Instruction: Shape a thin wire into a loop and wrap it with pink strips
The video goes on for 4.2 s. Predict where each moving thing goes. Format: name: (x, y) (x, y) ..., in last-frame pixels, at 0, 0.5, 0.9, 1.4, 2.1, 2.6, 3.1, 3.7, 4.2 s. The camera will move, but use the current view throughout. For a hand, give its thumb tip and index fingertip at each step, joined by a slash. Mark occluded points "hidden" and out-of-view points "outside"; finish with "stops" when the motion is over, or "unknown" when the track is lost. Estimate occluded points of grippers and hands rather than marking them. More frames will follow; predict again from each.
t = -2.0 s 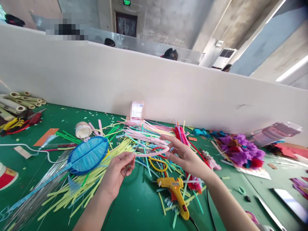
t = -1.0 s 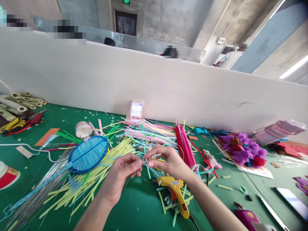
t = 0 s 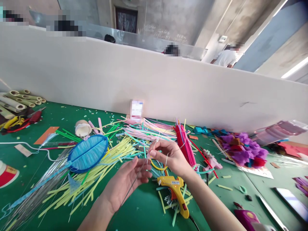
thin metal wire: (146, 160) (142, 151) (141, 151) (134, 150) (129, 153) (123, 152) (132, 156) (133, 160) (133, 161)
pink strip: (150, 153) (144, 150) (143, 150) (145, 149) (150, 174) (149, 156) (153, 162) (155, 150) (152, 150)
left hand: (138, 157)/(146, 161) (143, 156)/(143, 153) (143, 154)/(142, 153) (136, 147)/(134, 148) (130, 150)/(130, 152) (125, 151)/(125, 154) (131, 153)/(131, 159) (132, 158)/(133, 162) (135, 159)/(135, 162)
right hand: (148, 154)/(150, 155) (141, 149)/(143, 152) (143, 151)/(142, 153) (152, 150)/(148, 151) (157, 177)/(147, 165) (172, 145)/(167, 129) (140, 167)/(137, 166) (156, 137)/(151, 137) (168, 141)/(163, 143)

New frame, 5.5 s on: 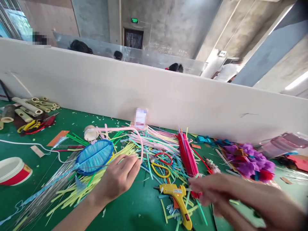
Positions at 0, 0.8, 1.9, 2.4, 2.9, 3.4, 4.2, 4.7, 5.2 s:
thin metal wire: (140, 162) (145, 169) (145, 171) (141, 167) (139, 162) (139, 160) (140, 154) (132, 140) (138, 143)
pink strip: (130, 130) (149, 166) (152, 165) (152, 161) (139, 138) (141, 142) (139, 139) (145, 169) (144, 147)
left hand: (135, 168)/(144, 163) (142, 179)/(147, 179) (141, 179)/(144, 178) (139, 171)/(143, 172) (134, 159)/(138, 160) (140, 165)/(145, 164) (140, 156)/(144, 156) (131, 143)/(133, 143) (136, 147)/(140, 147)
right hand: (198, 191)/(182, 180) (163, 157)/(152, 156) (163, 158)/(150, 162) (161, 169)/(143, 172) (147, 176)/(143, 178) (146, 179)/(138, 177) (142, 164)/(148, 173) (169, 203)/(170, 214) (174, 194)/(167, 178)

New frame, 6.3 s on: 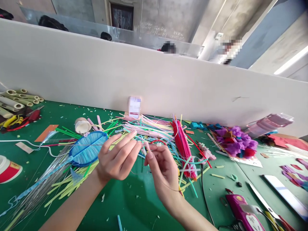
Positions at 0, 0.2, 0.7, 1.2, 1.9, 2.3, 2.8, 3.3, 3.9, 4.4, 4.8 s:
thin metal wire: (143, 144) (144, 142) (149, 147) (147, 147) (150, 136) (146, 139) (150, 144) (147, 144) (146, 141) (146, 135) (138, 155)
pink strip: (147, 147) (151, 157) (155, 159) (151, 161) (155, 155) (146, 143) (159, 141) (186, 150) (202, 154) (203, 150) (169, 163)
left hand: (137, 148)/(142, 147) (139, 143)/(142, 144) (143, 148)/(145, 148) (142, 148)/(145, 148) (151, 145)/(153, 144) (140, 141)/(143, 141) (142, 150)/(147, 144) (143, 147)/(147, 144) (144, 144)/(145, 145) (142, 139)/(143, 140) (132, 154)/(136, 155)
right hand: (149, 153)/(148, 151) (153, 145)/(149, 143) (147, 144)/(148, 146) (146, 152)/(145, 149) (150, 139)/(152, 144) (149, 145)/(148, 141) (148, 145)/(148, 151) (150, 144)/(149, 147) (153, 147)/(147, 148) (155, 147)/(146, 137) (181, 158)/(179, 148)

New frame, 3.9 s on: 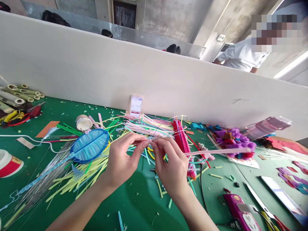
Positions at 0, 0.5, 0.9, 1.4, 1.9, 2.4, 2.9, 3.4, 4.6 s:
thin metal wire: (149, 139) (149, 133) (142, 152) (144, 154) (149, 148) (148, 149) (147, 148) (141, 146) (141, 145)
pink strip: (205, 152) (205, 149) (171, 160) (175, 175) (180, 133) (178, 136) (168, 148) (187, 147) (163, 140)
left hand: (147, 142)/(148, 142) (145, 137)/(146, 138) (135, 151)/(140, 152) (138, 152)/(142, 152) (147, 147)/(147, 148) (148, 150)/(148, 151) (145, 150)/(146, 150) (140, 145)/(140, 146) (138, 149)/(141, 146)
right hand: (155, 145)/(150, 145) (158, 145)/(150, 135) (183, 156)/(181, 146) (185, 168)/(186, 160) (156, 149)/(154, 148) (149, 149)/(150, 151) (147, 148)/(147, 151) (187, 147)/(192, 143) (167, 155)/(164, 142)

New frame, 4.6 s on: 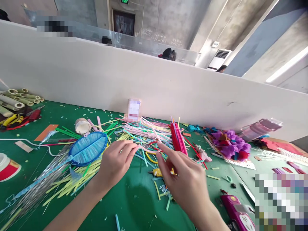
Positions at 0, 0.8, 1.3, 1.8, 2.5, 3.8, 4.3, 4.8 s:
thin metal wire: (138, 147) (136, 143) (134, 133) (132, 134) (147, 153) (148, 154) (147, 155) (136, 143)
pink strip: (158, 141) (144, 136) (128, 160) (135, 155) (138, 138) (150, 155) (149, 155) (164, 159)
left hand: (135, 150)/(138, 148) (133, 145)/(136, 145) (134, 139)/(133, 138) (129, 139)/(131, 135) (141, 163)/(146, 155) (147, 156)/(149, 158) (148, 156)/(147, 153) (136, 144)/(136, 143)
right hand: (162, 155)/(159, 143) (146, 170)/(134, 160) (135, 206)/(123, 194) (146, 212)/(142, 200) (150, 154)/(150, 154) (152, 156)/(148, 158) (151, 157)/(146, 154) (181, 161)/(176, 156)

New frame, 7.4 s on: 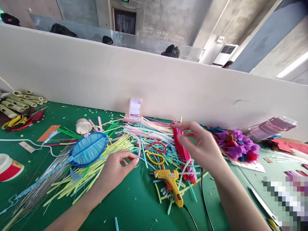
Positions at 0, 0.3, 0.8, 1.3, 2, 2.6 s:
thin metal wire: (138, 160) (143, 160) (144, 163) (143, 165) (132, 148) (130, 145)
pink strip: (138, 139) (138, 143) (140, 147) (150, 159) (153, 168) (140, 179)
left hand: (139, 158)/(139, 163) (141, 162)/(143, 164) (144, 164)/(145, 170) (144, 164)/(144, 169) (135, 147)/(135, 150) (132, 144)/(132, 146)
right hand: (178, 135)/(172, 129) (146, 151)/(144, 138) (151, 152)/(149, 152) (163, 159)/(152, 156) (153, 193)/(148, 163) (139, 200)/(134, 183)

